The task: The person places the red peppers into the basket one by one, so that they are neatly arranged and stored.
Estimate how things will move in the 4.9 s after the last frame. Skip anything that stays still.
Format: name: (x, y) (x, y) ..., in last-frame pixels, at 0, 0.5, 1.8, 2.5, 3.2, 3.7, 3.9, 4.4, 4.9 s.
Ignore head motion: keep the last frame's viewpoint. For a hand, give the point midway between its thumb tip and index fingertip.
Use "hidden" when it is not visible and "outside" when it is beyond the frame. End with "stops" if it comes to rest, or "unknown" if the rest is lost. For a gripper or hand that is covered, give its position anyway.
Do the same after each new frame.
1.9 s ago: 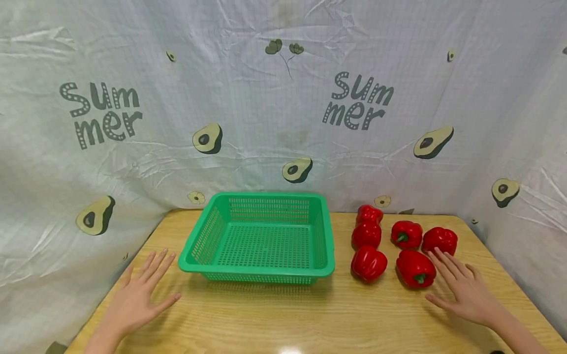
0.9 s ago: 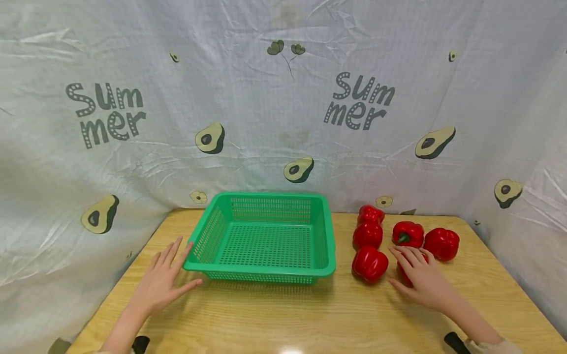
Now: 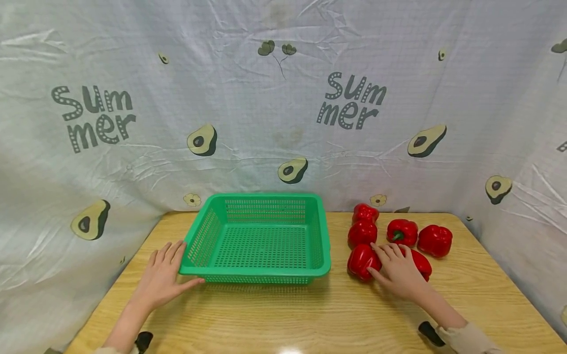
red bell pepper: (364, 263) (363, 263) (355, 273) (355, 263) (349, 223) (329, 215) (322, 215) (311, 213) (303, 217)
left hand: (191, 260) (192, 259) (194, 257) (195, 251) stops
right hand: (366, 258) (360, 260) (342, 269) (341, 260) (335, 223) (314, 216) (307, 216) (298, 213) (290, 219)

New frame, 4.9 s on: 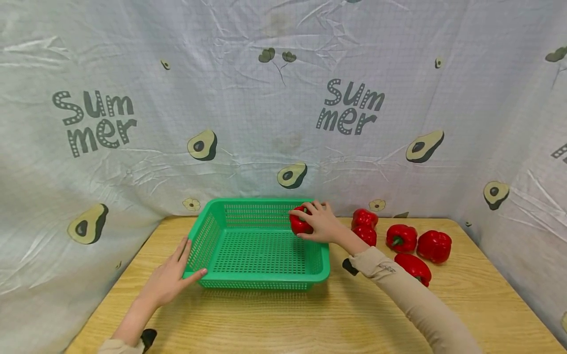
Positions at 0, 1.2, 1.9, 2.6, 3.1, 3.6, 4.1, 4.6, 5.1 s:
red bell pepper: (302, 221) (294, 234) (292, 234) (296, 229) stops
right hand: (289, 223) (286, 227) (284, 234) (288, 228) (293, 223) (292, 223) (305, 230) (334, 250) (376, 262)

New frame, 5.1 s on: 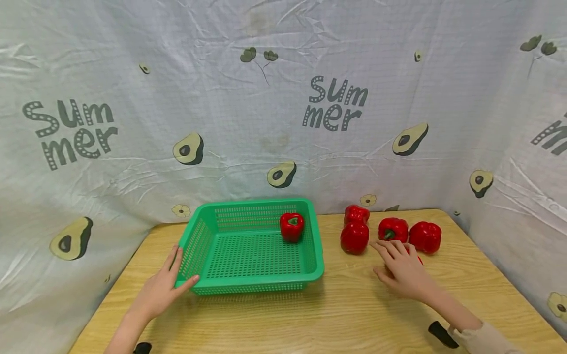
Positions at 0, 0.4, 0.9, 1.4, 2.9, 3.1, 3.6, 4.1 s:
red bell pepper: (405, 265) (405, 265) (403, 265) (402, 264) (406, 271) (407, 271) (402, 270) (375, 262)
right hand: (368, 257) (390, 264) (392, 269) (392, 268) (392, 264) (392, 270) (387, 269) (362, 262)

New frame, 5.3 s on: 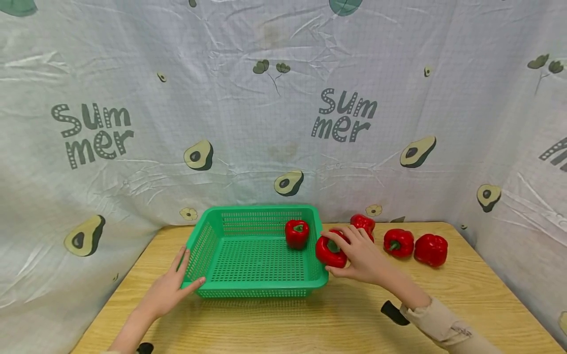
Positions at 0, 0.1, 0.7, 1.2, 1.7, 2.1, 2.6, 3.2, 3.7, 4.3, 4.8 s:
red bell pepper: (333, 250) (329, 246) (307, 238) (302, 240) (300, 244) (298, 250) stops
right hand: (319, 251) (315, 247) (297, 239) (290, 242) (288, 244) (287, 249) (289, 253) (287, 250) (305, 249) (348, 247) (355, 244)

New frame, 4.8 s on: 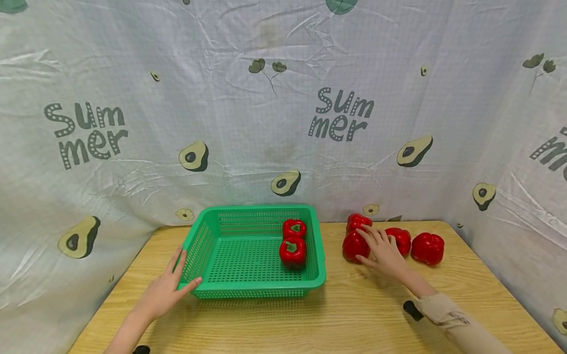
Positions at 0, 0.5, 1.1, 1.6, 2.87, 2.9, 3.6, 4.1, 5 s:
red bell pepper: (356, 247) (356, 248) (367, 254) (376, 257) (361, 247) (359, 246) (323, 230) (297, 218) (268, 220)
right hand: (353, 243) (346, 243) (363, 258) (364, 260) (350, 246) (348, 246) (311, 231) (287, 217) (259, 216)

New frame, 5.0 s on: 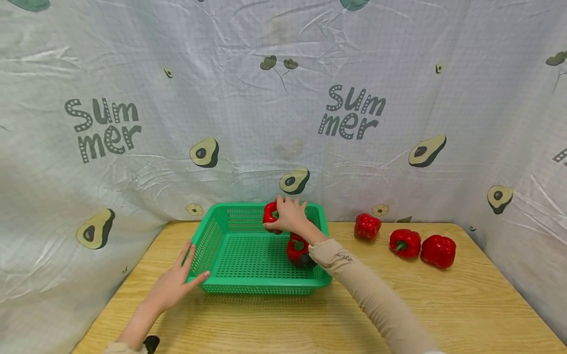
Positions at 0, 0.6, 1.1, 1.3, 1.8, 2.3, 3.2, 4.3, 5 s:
red bell pepper: (276, 217) (278, 224) (277, 229) stops
right hand: (267, 213) (268, 222) (265, 227) (265, 227) (271, 219) (297, 222) (356, 240) (396, 241) (396, 243)

